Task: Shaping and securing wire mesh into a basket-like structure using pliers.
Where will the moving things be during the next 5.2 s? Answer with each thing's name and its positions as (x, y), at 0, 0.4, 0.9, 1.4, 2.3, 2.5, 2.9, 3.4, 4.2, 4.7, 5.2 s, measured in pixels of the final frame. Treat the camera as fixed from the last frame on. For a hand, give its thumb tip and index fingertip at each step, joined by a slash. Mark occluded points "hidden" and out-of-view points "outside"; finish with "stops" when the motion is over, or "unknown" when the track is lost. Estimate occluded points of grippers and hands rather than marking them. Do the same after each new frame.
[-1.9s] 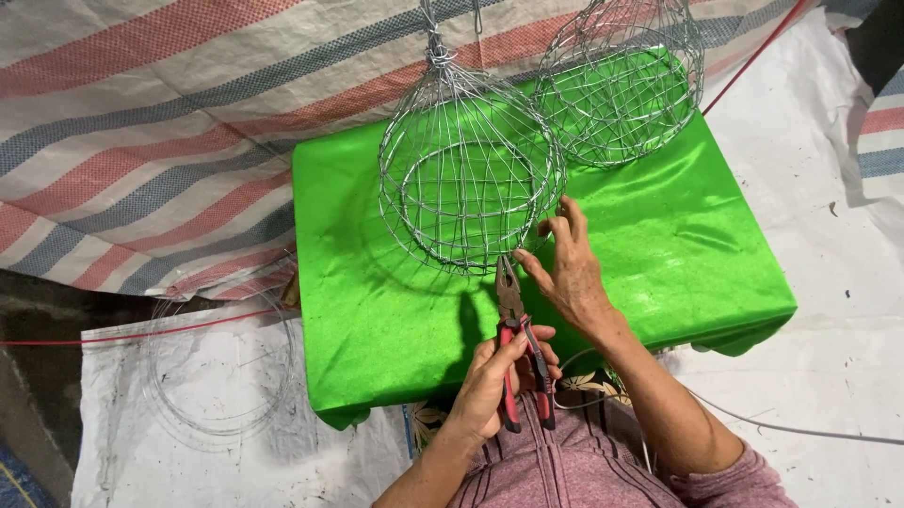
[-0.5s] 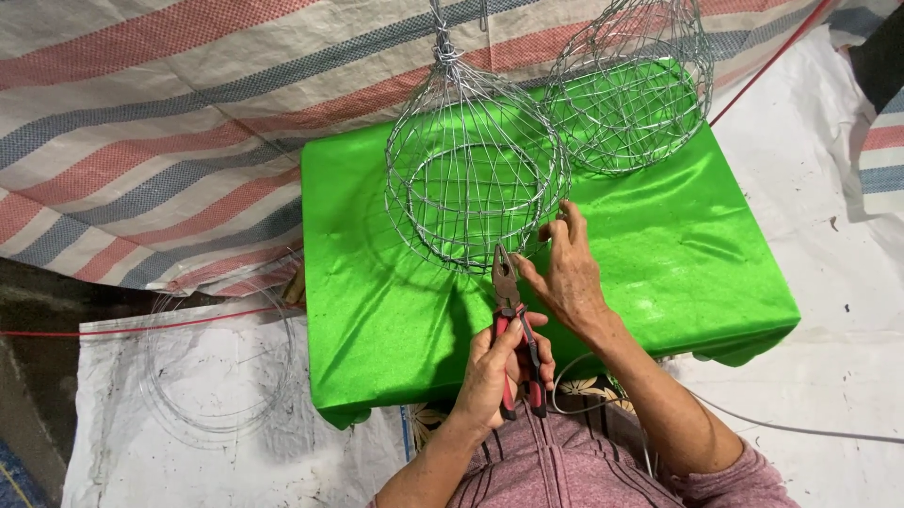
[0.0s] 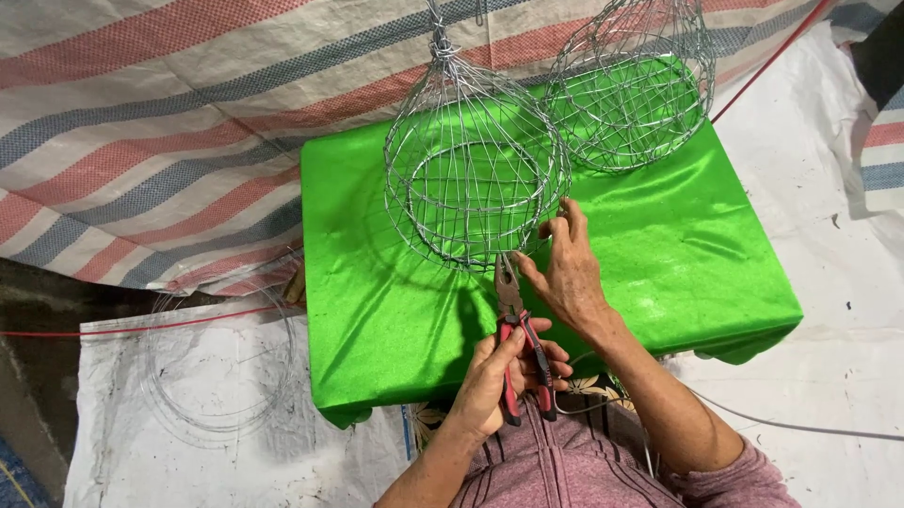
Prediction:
red and black handled pliers: (516, 329) (514, 328) (518, 334) (514, 333) (506, 321) (504, 321) (503, 323) (489, 339) (496, 329) (479, 330) (471, 331)
left hand: (522, 331)/(551, 326) (522, 329)/(546, 331) (522, 337)/(548, 334) (516, 336)/(545, 329) (510, 321)/(542, 322) (507, 319)/(537, 325) (504, 323)/(538, 327) (492, 341)/(526, 342) (502, 333)/(530, 330) (482, 334)/(510, 330) (470, 331)/(502, 329)

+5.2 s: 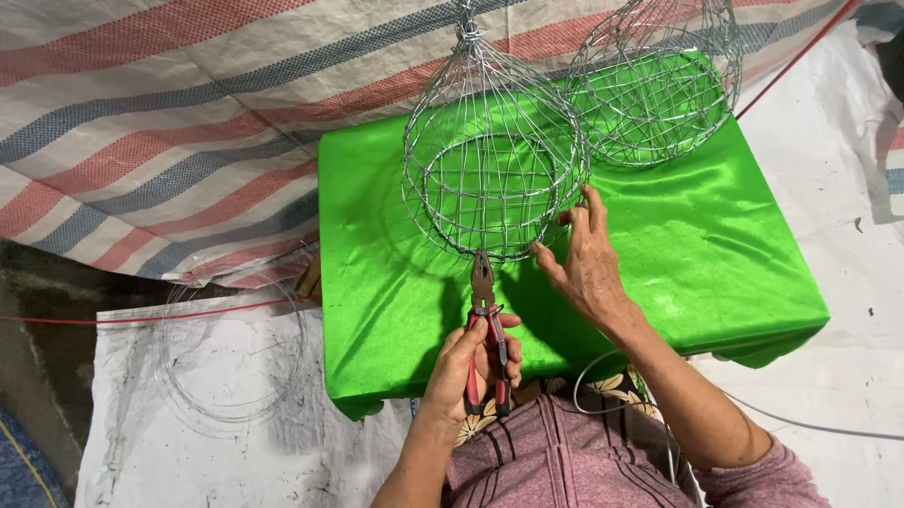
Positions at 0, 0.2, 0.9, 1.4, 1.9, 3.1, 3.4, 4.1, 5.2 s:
red and black handled pliers: (486, 323) (491, 326) (526, 327) (524, 333) (519, 324) (519, 327) (530, 344) (530, 311) (530, 312)
left hand: (485, 323)/(517, 322) (495, 330)/(519, 326) (530, 330)/(556, 330) (528, 335)/(552, 336) (528, 323)/(544, 325) (522, 322)/(547, 326) (533, 343)/(562, 347) (535, 314)/(565, 313) (528, 312)/(567, 314)

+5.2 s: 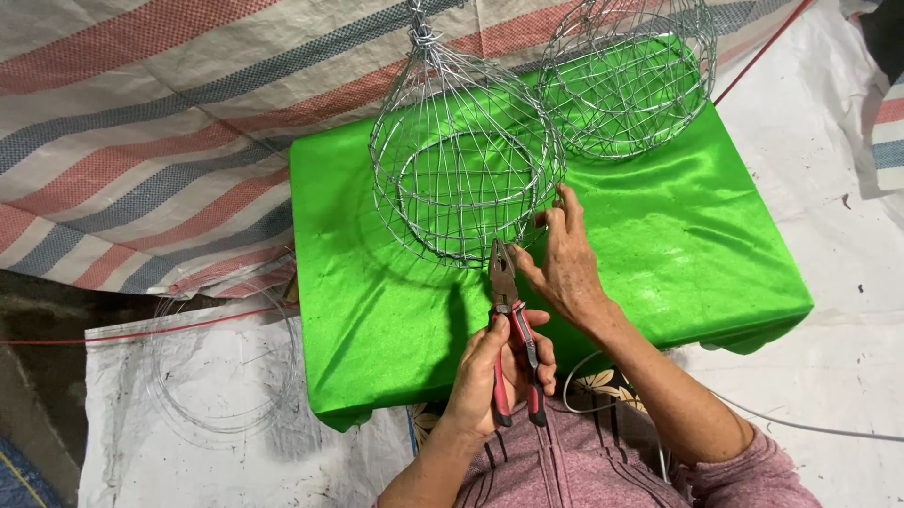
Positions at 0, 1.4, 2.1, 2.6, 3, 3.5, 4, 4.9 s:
red and black handled pliers: (508, 319) (509, 324) (509, 321) (511, 327) (497, 337) (461, 327) (469, 310) (468, 326)
left hand: (505, 319)/(547, 318) (512, 327)/(542, 325) (507, 321)/(544, 320) (511, 328)/(548, 328) (498, 340)/(532, 333) (470, 336)/(498, 328) (471, 315)/(507, 310) (471, 335)/(505, 331)
right hand: (514, 245)/(539, 221) (513, 243)/(539, 221) (512, 244)/(538, 222) (508, 244)/(537, 221) (507, 243)/(535, 215) (518, 249)/(555, 193) (486, 218)/(527, 154) (488, 218)/(522, 157)

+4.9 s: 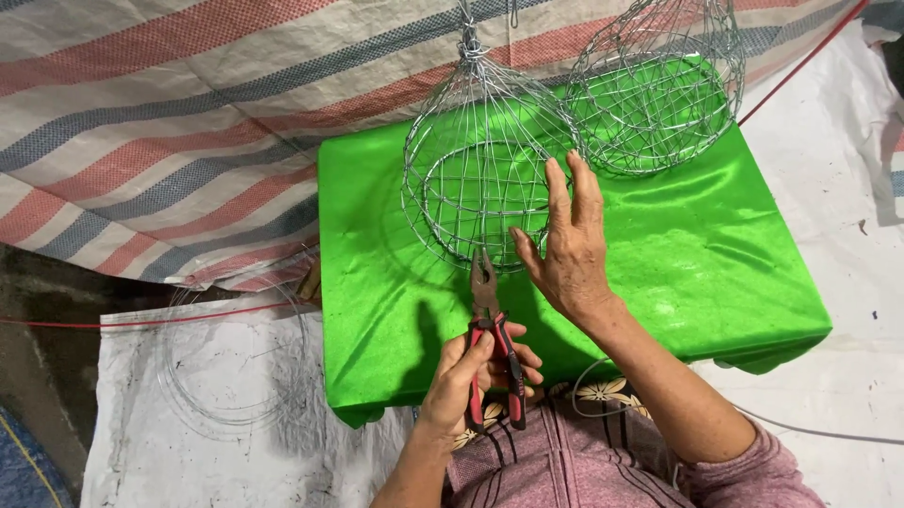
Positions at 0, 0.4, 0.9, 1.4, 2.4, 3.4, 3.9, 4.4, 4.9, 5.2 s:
red and black handled pliers: (490, 327) (474, 335) (473, 324) (474, 343) (484, 327) (486, 333) (471, 341) (527, 326) (582, 324) (587, 313)
left hand: (494, 336)/(525, 334) (476, 339)/(507, 340) (477, 324)/(502, 327) (478, 350)/(505, 349) (488, 332)/(514, 334) (494, 336)/(514, 338) (483, 345)/(506, 342) (541, 332)/(566, 334) (485, 283)/(479, 260) (435, 204)/(395, 185)
right hand: (513, 224)/(553, 166) (517, 222)/(557, 166) (520, 226)/(556, 164) (518, 222)/(554, 167) (516, 222)/(552, 166) (518, 220)/(555, 164) (525, 324)/(529, 276) (541, 365)/(526, 346) (599, 364)/(581, 351) (603, 353)/(584, 339)

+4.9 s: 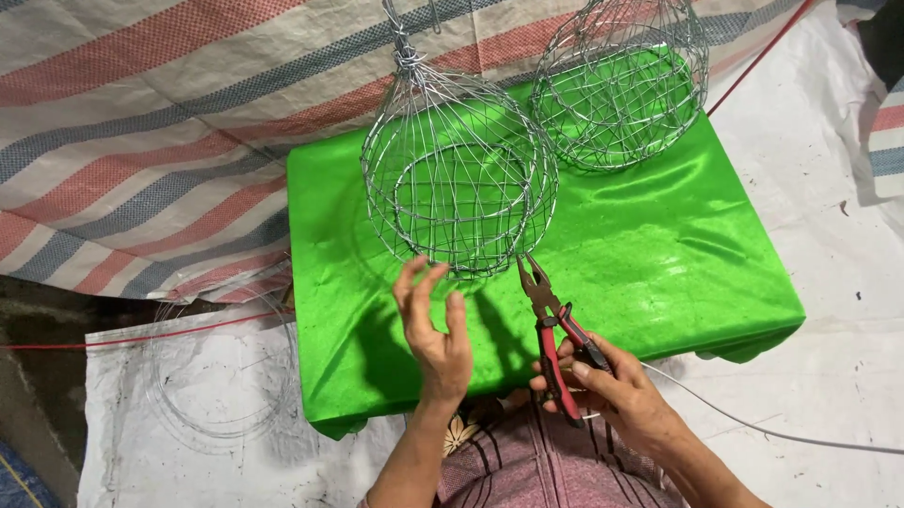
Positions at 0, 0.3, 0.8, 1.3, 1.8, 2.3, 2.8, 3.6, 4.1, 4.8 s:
red and black handled pliers: (555, 326) (559, 315) (547, 307) (551, 305) (570, 330) (573, 337) (588, 351) (591, 335) (531, 343) (520, 326)
teardrop-shaped wire basket: (459, 171) (459, 171) (456, 170) (456, 169) (453, 169) (434, 157) (429, 149) (442, 180) stops
left hand: (452, 291)/(445, 269) (396, 214)/(353, 197) (396, 190)/(393, 183) (399, 189)/(398, 188) (354, 178)/(355, 166) (329, 179)/(329, 161) (313, 180)/(332, 180) (327, 146)/(327, 132) (434, 285)/(433, 280) (454, 277)/(451, 280)
right hand: (573, 367)/(556, 353) (576, 356)/(558, 342) (560, 350)/(549, 337) (554, 346)/(558, 342) (584, 374)/(570, 358) (586, 376)/(572, 353) (608, 378)/(582, 368) (601, 380)/(590, 377) (546, 383)/(522, 371) (540, 361)/(515, 351)

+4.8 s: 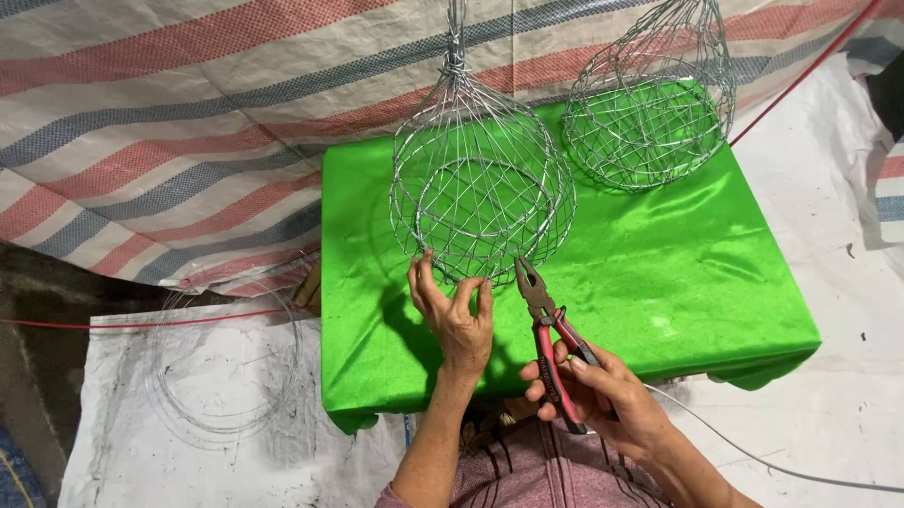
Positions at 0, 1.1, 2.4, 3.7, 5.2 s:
red and black handled pliers: (549, 329) (530, 340) (503, 340) (491, 331) (513, 348)
left hand: (484, 279)/(479, 282) (485, 279)/(481, 283) (447, 278)/(450, 270) (451, 280)/(457, 283) (448, 282)/(461, 275)
right hand: (569, 363)/(542, 353) (551, 376)/(518, 357) (525, 373)/(497, 358) (514, 358)/(494, 355) (530, 389)/(521, 387)

